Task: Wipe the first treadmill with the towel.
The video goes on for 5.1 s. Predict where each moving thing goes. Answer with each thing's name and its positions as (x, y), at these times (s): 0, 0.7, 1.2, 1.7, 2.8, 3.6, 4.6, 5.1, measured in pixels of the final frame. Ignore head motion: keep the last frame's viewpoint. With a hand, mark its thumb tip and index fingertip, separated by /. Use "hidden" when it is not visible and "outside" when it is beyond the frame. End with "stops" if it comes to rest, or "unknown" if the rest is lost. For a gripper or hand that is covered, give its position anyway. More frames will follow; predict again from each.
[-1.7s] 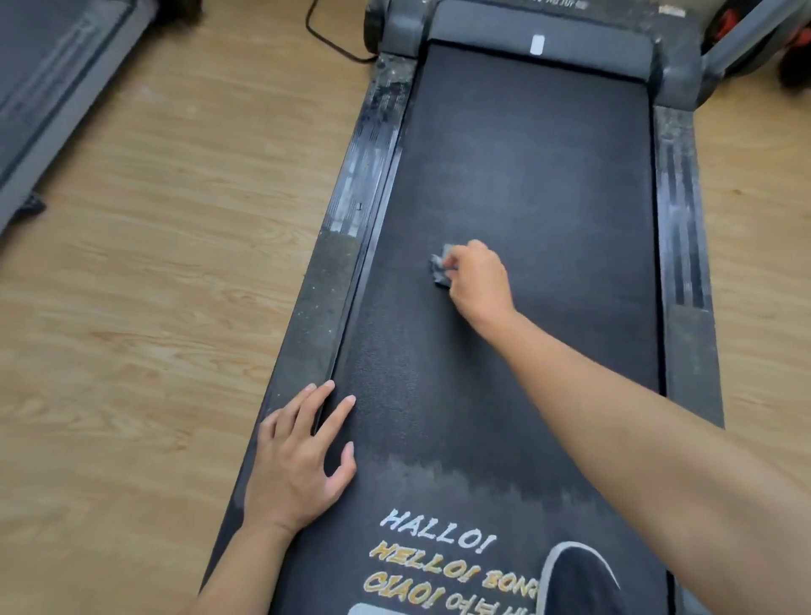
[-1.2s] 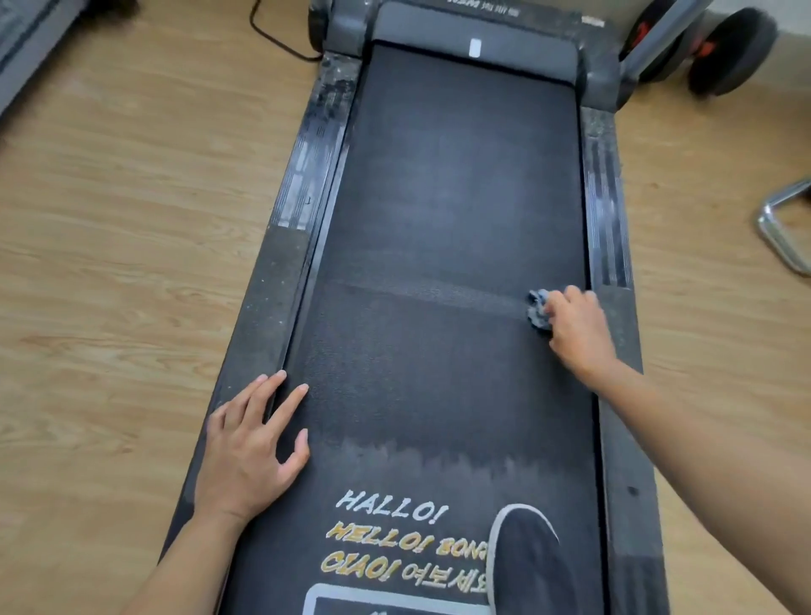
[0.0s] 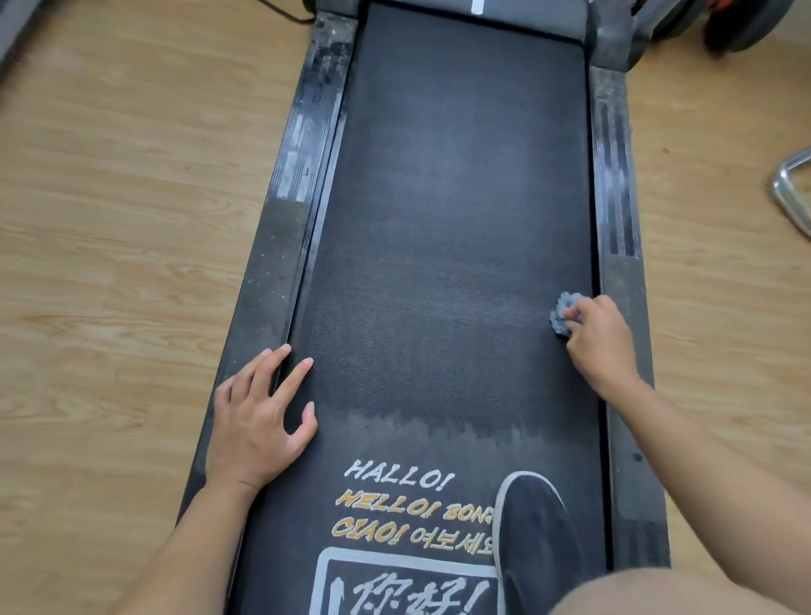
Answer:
small blue-gray towel: (566, 313) (472, 335) (442, 345) (482, 373) (573, 427) stops
left hand: (305, 401)/(303, 360) (302, 402)/(301, 360) (304, 401)/(301, 359) (305, 405)/(286, 365) (298, 420)/(285, 370) (298, 428)/(291, 369) (299, 431)/(291, 378) (454, 525)/(450, 474)
right hand: (578, 327)/(569, 324) (508, 357)/(486, 348) (454, 362)/(444, 358) (514, 399)/(490, 383) (606, 453)/(578, 437) (604, 441)/(588, 434) (574, 439)/(576, 425) (579, 442)/(574, 426)

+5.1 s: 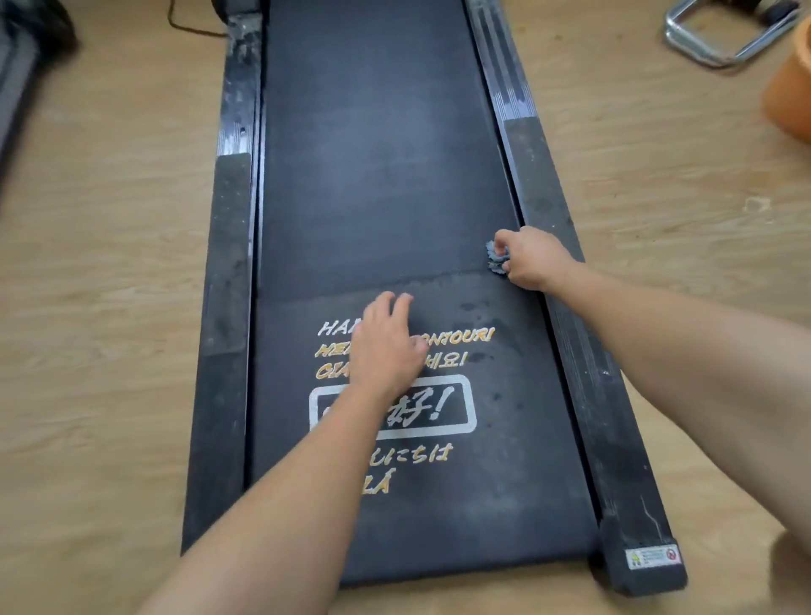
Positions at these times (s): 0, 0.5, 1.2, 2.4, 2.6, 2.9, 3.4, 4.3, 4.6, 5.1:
small blue-gray towel: (499, 257) (501, 272) (492, 248) (472, 285) (457, 268) (456, 401) (437, 372) (420, 363) (390, 278) (410, 312)
left hand: (410, 342)/(401, 309) (418, 417)/(400, 370) (415, 416)/(396, 370) (417, 418)/(395, 370) (418, 419)/(395, 371) (420, 420)/(395, 372) (419, 418)/(395, 372) (420, 417)/(395, 372) (419, 417)/(395, 372) (363, 433)/(347, 394)
right hand: (508, 264)/(503, 254) (513, 278)/(509, 271) (513, 255)/(502, 257) (495, 299)/(481, 295) (482, 276)/(470, 275) (492, 405)/(471, 408) (466, 384)/(445, 382) (446, 367)/(426, 368) (412, 284)/(401, 283) (430, 324)/(415, 324)

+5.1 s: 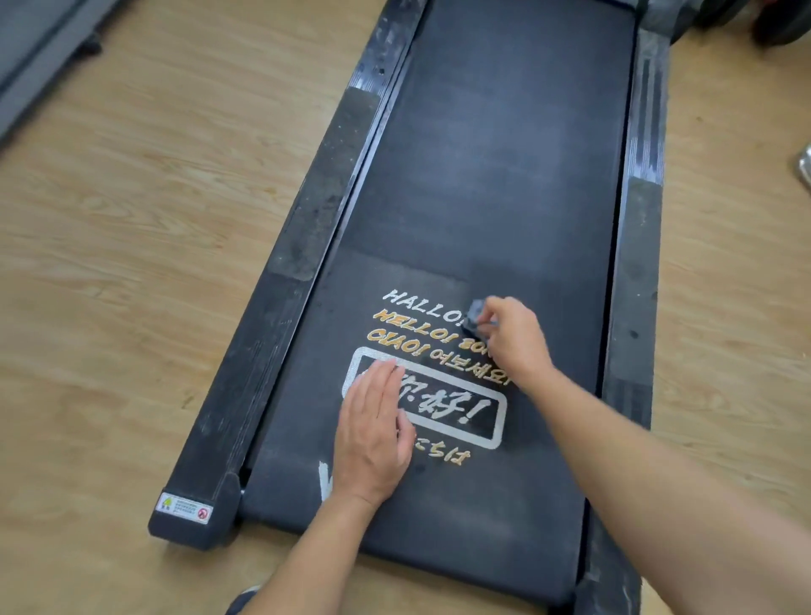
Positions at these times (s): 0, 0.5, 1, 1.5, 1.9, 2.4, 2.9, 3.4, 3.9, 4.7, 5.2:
small blue-gray towel: (476, 318) (420, 402) (418, 337) (426, 257) (392, 302) (351, 386) (337, 351) (339, 261) (345, 250) (501, 300) outside
left hand: (392, 410)/(392, 368) (339, 421)/(329, 382) (339, 421)/(330, 381) (341, 420)/(332, 380) (342, 422)/(334, 379) (345, 423)/(334, 382) (344, 422)/(330, 380) (342, 422)/(330, 384) (343, 423)/(330, 388) (409, 329)/(459, 315) outside
right hand: (489, 337)/(478, 331) (440, 418)/(429, 422) (436, 356)/(421, 352) (446, 270)/(434, 267) (411, 307)/(396, 310) (364, 399)/(356, 400) (356, 365)/(347, 366) (356, 268)/(347, 264) (365, 255)/(356, 252) (576, 279)/(512, 262) outside

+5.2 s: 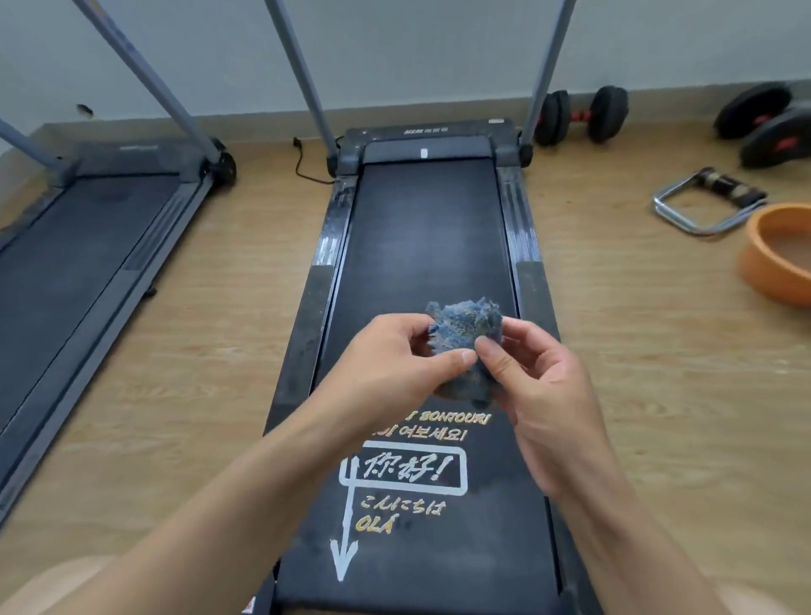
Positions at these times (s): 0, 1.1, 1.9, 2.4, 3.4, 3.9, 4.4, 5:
small blue-gray towel: (464, 345) (498, 370) (497, 388) (501, 394) (449, 384) (506, 405) (494, 402) (478, 389)
left hand: (474, 352)/(465, 352) (486, 384)/(488, 350) (472, 378)/(459, 375) (472, 410)/(496, 382) (433, 352)/(441, 340) (450, 447)/(507, 408) (358, 400)/(390, 363) (320, 457)/(328, 428)
right hand: (480, 341)/(475, 322) (508, 380)/(489, 341) (513, 387)/(485, 361) (526, 366)/(484, 366) (474, 406)/(468, 400) (509, 379)/(491, 375) (509, 391)/(501, 386) (478, 408)/(487, 381)

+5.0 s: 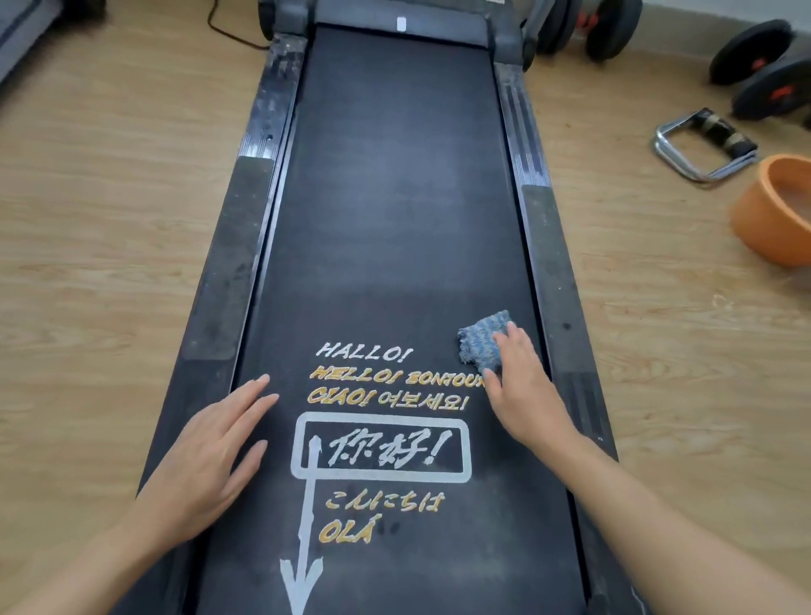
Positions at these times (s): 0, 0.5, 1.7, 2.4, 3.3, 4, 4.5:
small blue-gray towel: (487, 342) (503, 308) (507, 323) (348, 340) (275, 365) (523, 404) (263, 389)
left hand: (261, 442)/(271, 396) (262, 456)/(264, 408) (255, 453)/(262, 415) (250, 451)/(258, 418) (227, 456)/(241, 428) (228, 457)/(244, 438) (196, 444)/(207, 422)
right hand: (487, 368)/(497, 332) (464, 312)/(517, 292) (455, 329)/(505, 307) (310, 389)/(344, 329) (243, 407)/(262, 358) (476, 408)/(520, 383) (241, 445)/(240, 389)

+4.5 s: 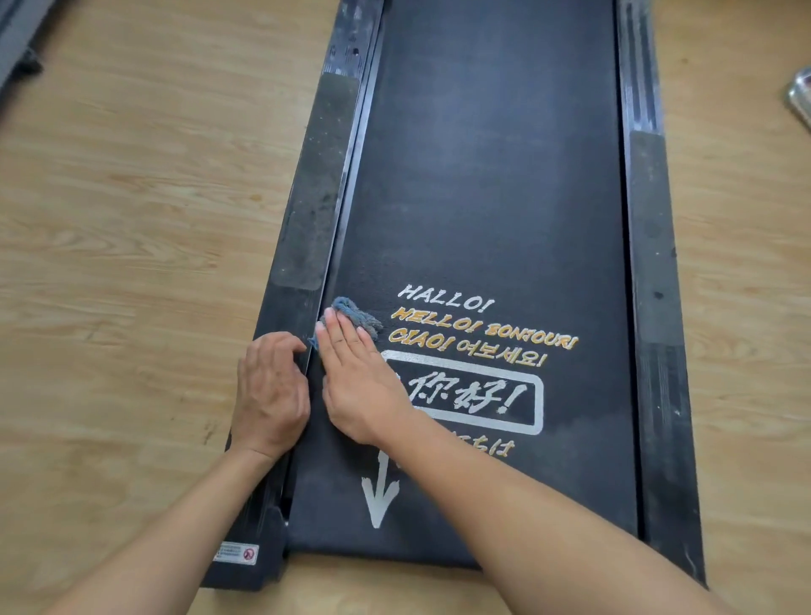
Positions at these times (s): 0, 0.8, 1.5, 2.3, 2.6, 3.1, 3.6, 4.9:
small blue-gray towel: (347, 325) (526, 392) (506, 411) (597, 449) (590, 446) (601, 455) (597, 458) (575, 466)
left hand: (289, 368)/(298, 350) (293, 363)/(298, 345) (285, 360)/(293, 348) (395, 399)/(404, 377) (510, 491)/(530, 460) (477, 529)/(487, 488) (449, 600)/(467, 504) (445, 578)/(470, 502)
right hand: (326, 374)/(326, 322) (449, 432)/(515, 378) (454, 478)/(496, 404) (592, 440)/(605, 426) (593, 442)/(603, 426) (590, 442)/(604, 420) (593, 446)/(605, 426) (586, 453)/(582, 451)

